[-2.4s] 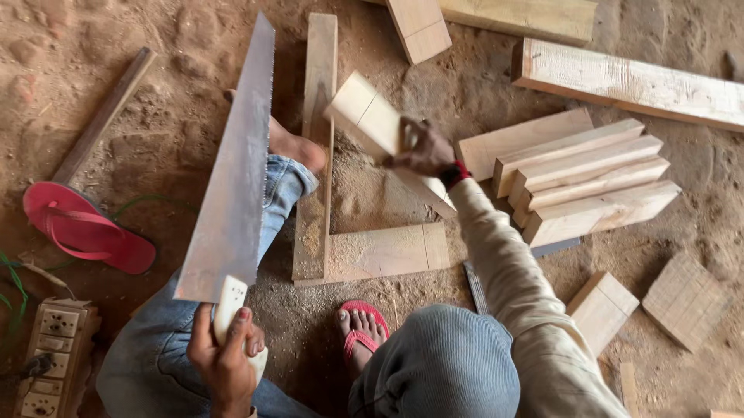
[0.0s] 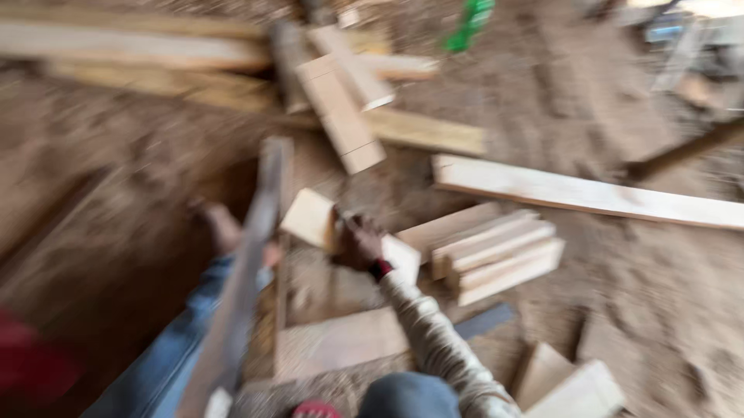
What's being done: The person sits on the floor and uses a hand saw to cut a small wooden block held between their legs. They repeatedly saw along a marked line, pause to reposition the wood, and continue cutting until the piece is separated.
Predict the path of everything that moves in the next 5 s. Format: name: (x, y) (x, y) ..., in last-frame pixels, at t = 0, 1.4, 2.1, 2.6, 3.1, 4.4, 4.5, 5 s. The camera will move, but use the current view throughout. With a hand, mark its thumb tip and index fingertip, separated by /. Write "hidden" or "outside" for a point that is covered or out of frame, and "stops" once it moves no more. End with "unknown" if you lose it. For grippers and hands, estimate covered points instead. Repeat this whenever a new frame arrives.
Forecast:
hand saw with white handle: (238, 302) (275, 290) (299, 215) (281, 277) (280, 301) (294, 235) (282, 289) (306, 194)
left hand: (222, 396)/(203, 383) (266, 377)/(249, 357) (294, 288)/(287, 276) (282, 350)/(276, 336) (275, 388)/(267, 357) (291, 311)/(281, 287) (272, 274)/(259, 252) (296, 276)/(287, 257)
right hand: (328, 260)/(334, 199) (315, 262)/(299, 198) stops

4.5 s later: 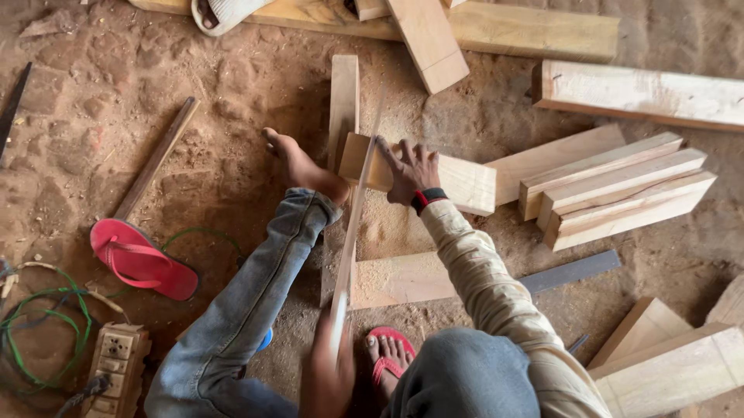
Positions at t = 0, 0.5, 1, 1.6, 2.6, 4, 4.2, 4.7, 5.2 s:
hand saw with white handle: (355, 226) (378, 124) (356, 226) (347, 269) (374, 148) (371, 148) (356, 218) (372, 149) (341, 269)
left hand: (344, 212)/(331, 189) (369, 214)/(359, 193) (340, 216)/(328, 194) (333, 369)/(326, 344) (372, 221)/(362, 199) (367, 225)/(356, 198) (353, 294)/(346, 269) (364, 231)/(353, 212) (329, 358)/(322, 334)

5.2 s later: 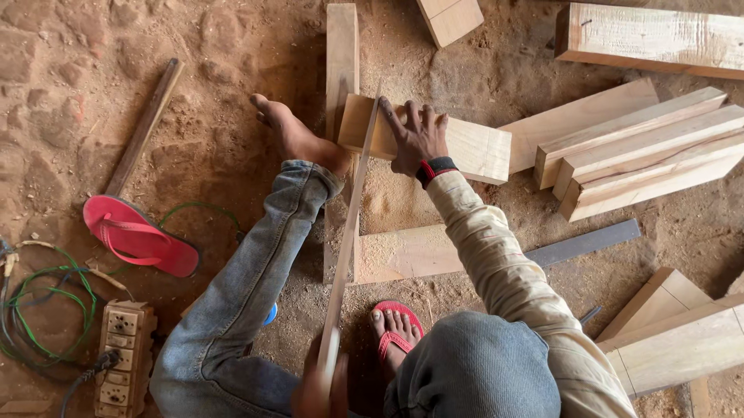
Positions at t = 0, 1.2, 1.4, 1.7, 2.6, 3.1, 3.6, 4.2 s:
hand saw with white handle: (348, 238) (360, 180) (349, 244) (378, 95) (368, 143) (373, 116) (347, 246) (349, 237)
left hand: (338, 327)/(330, 304) (360, 272)/(355, 253) (346, 334)/(335, 310) (371, 189)/(357, 166) (363, 206)/(357, 193) (361, 201)/(355, 187) (310, 112)/(305, 107) (337, 328)/(334, 312)

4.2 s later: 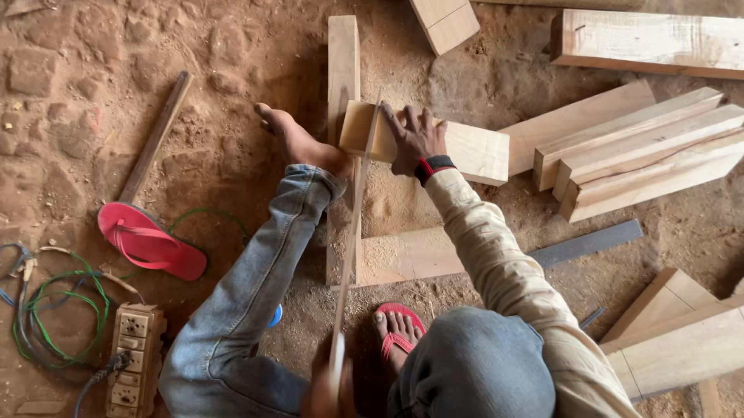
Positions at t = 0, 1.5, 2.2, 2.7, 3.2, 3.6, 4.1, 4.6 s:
hand saw with white handle: (352, 238) (352, 241) (357, 222) (367, 165) (353, 251) (377, 95) (358, 187) (344, 257)
left hand: (341, 327)/(337, 312) (344, 358)/(337, 351) (356, 334)/(350, 331) (367, 259)/(357, 232) (338, 344)/(329, 318) (378, 187)/(372, 163) (356, 273)/(344, 245) (293, 105)/(283, 111)

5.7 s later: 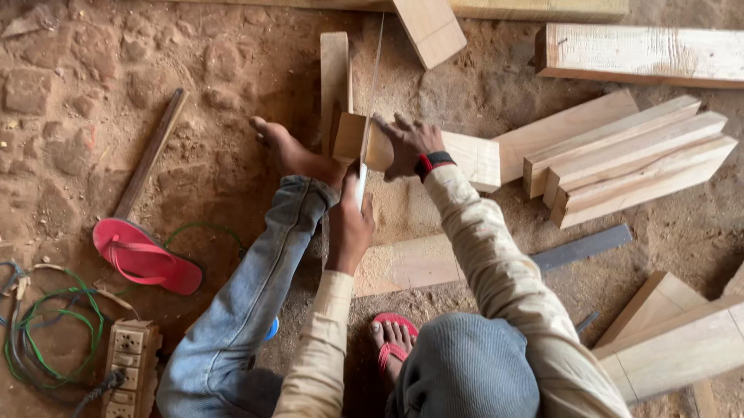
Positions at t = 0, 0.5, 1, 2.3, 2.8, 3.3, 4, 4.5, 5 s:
hand saw with white handle: (371, 107) (348, 222) (346, 239) (358, 165) (343, 253) (259, 222) (292, 216) (302, 207) (304, 223)
small wooden block with marked lines: (417, 152) (417, 153) (417, 151) (418, 151) (419, 149) (417, 147) (426, 177) (428, 173) (418, 147)
left hand: (365, 206)/(356, 189) (320, 151)/(306, 136) (337, 333)/(329, 310) (360, 250)/(347, 220) (330, 366)/(309, 338) (290, 377)/(270, 376) (322, 336)/(303, 319) (335, 327)/(319, 310) (334, 338)/(316, 323)
right hand: (385, 184)/(377, 114) (383, 184)/(375, 115) (385, 183)/(378, 114) (384, 184)/(377, 114) (388, 180)/(379, 114) (390, 167)/(388, 108) (402, 184)/(414, 157) (407, 181)/(407, 151) (401, 159)/(386, 128)

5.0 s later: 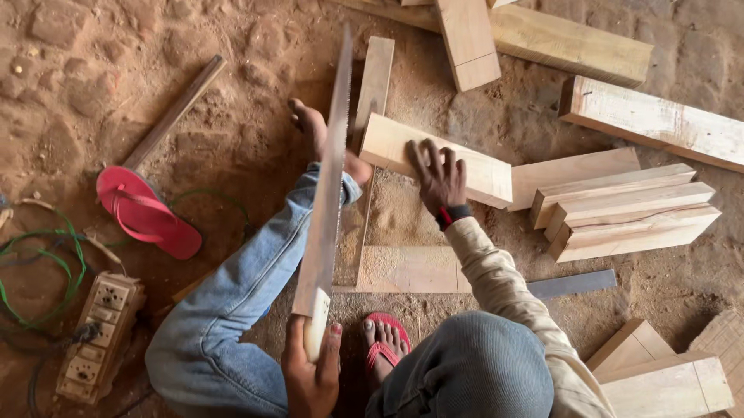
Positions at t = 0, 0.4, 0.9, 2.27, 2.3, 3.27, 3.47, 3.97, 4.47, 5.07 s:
hand saw with white handle: (325, 209) (361, 219) (368, 207) (399, 133) (402, 128) (367, 206) (355, 241) (370, 204) (406, 113) (390, 154)
left hand: (335, 326)/(318, 309) (350, 322)/(339, 301) (353, 306)/(341, 280) (383, 216)/(377, 195) (386, 207)/(380, 186) (350, 299)/(349, 278) (341, 344)/(331, 310) (359, 285)/(358, 262) (390, 191)/(384, 165) (376, 238)/(373, 217)
right hand: (418, 169)/(410, 137) (400, 182)/(403, 113) (402, 187)/(402, 121) (401, 188)/(400, 126) stops

